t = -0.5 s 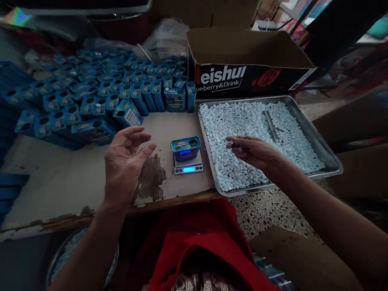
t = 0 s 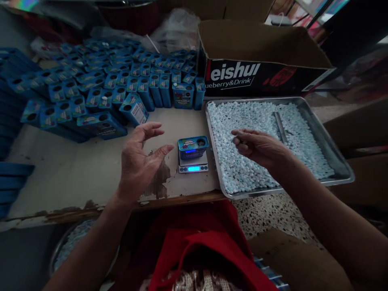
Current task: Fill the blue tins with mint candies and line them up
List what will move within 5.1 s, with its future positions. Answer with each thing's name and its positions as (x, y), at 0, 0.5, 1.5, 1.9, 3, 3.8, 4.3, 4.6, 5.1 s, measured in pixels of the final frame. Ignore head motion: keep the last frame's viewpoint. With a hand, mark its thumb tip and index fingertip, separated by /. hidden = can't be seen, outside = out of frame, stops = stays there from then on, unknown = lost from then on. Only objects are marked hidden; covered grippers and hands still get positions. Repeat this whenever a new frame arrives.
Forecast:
blue mint tin: (193, 146) (193, 146) outside outside hidden hidden hidden hidden hidden
blue mint tin: (134, 110) (134, 110) (129, 113) (138, 117) (196, 148) (196, 148) (196, 148) (222, 133) (229, 129)
left hand: (172, 145)/(161, 127) (187, 154)/(173, 130) outside outside (120, 151)/(113, 145) (184, 164)/(171, 143) (193, 157)/(187, 147) (217, 135)/(227, 130) (221, 128)/(226, 120)
right hand: (236, 135)/(235, 133) (231, 127)/(228, 129) (120, 111)/(129, 114) (134, 111)/(142, 116) (263, 127)/(270, 124) (211, 137)/(211, 137) (217, 125)/(217, 126) (237, 126)/(230, 128) (238, 131)/(237, 130)

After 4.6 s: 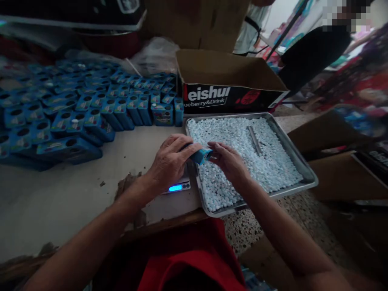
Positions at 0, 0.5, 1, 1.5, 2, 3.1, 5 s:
blue mint tin: (198, 154) (205, 148) (170, 166) (172, 168) (172, 168) (184, 161) hidden
blue mint tin: (70, 150) (70, 150) (70, 150) (70, 150) (70, 150) (70, 150) (172, 167)
left hand: (193, 157)/(202, 151) (198, 148)/(201, 140) (171, 172)/(164, 162) (124, 172)/(115, 162) (141, 171)/(123, 151) (179, 162)/(188, 153) unknown
right hand: (213, 144)/(208, 146) (217, 147)/(215, 147) (211, 150)/(209, 152) (211, 155)/(209, 156) (190, 151)/(188, 153) (199, 152)/(193, 156) (183, 168)/(183, 162)

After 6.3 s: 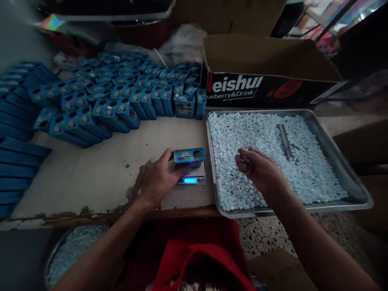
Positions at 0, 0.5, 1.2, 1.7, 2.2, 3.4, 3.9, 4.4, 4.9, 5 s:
blue mint tin: (189, 158) (227, 141) (193, 149) (189, 158) (189, 158) (213, 133) (203, 140) (188, 157) stops
handful of pale mint candies: (244, 158) (238, 158) (231, 158) (252, 161) (223, 149) hidden (221, 154) (238, 161) (208, 151) (207, 152)
left hand: (189, 167)/(180, 152) (233, 150)/(241, 153) (196, 155)/(188, 143) (146, 157)/(136, 145) (130, 159)/(116, 144) (218, 151)/(229, 155) (202, 145)/(200, 133) (180, 163)/(170, 140) (147, 160)/(135, 143) (149, 161)/(137, 144)
right hand: (240, 152)/(240, 154) (237, 139)/(231, 143) (231, 151)/(231, 148) (248, 153)/(249, 149) (220, 147)/(219, 142) (229, 146)/(222, 143) (224, 145)/(223, 141) (234, 147)/(234, 153) (205, 149)/(201, 146) (203, 148)/(201, 147)

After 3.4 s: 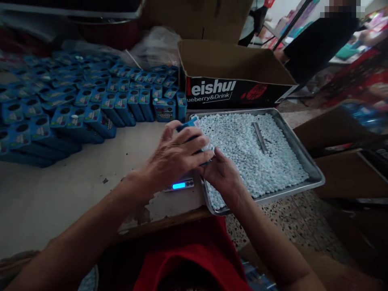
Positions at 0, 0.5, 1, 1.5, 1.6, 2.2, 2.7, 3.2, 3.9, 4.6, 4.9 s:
blue mint tin: (195, 137) (186, 145) (173, 163) (173, 163) (173, 163) (173, 163) (172, 163) (186, 159) outside outside outside
handful of pale mint candies: hidden (206, 156) (222, 161) (193, 156) (192, 157) hidden hidden hidden hidden hidden hidden
left hand: (202, 154)/(213, 157) (186, 150)/(183, 138) (165, 171)/(152, 148) (128, 173)/(111, 155) (131, 174)/(114, 156) (155, 170)/(141, 151) (173, 170)/(167, 154) (179, 158)/(188, 150) outside outside outside
right hand: (212, 147)/(206, 145) (208, 147)/(206, 143) (217, 149)/(217, 154) (189, 154)/(186, 151) (188, 153)/(185, 152) (193, 146)/(197, 151) (198, 144)/(198, 143) (201, 152)/(198, 154) (94, 135)/(85, 130) outside outside

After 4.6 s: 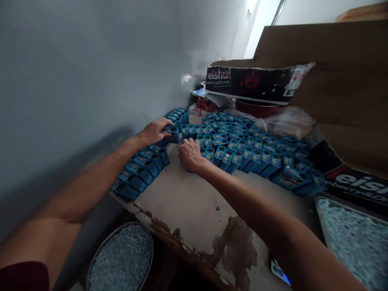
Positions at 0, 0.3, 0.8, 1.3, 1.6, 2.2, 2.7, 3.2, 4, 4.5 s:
blue mint tin: (172, 133) (169, 149) (188, 161) hidden hidden hidden hidden hidden hidden hidden
blue mint tin: hidden (185, 160) (319, 243) (318, 250) (318, 250) (318, 250) (369, 274) outside (338, 264) (347, 272)
left hand: (170, 134)/(173, 126) (167, 147)/(169, 142) unknown
right hand: (180, 153)/(181, 152) (188, 154)/(196, 158) (332, 261)/(349, 276) outside outside outside outside unknown

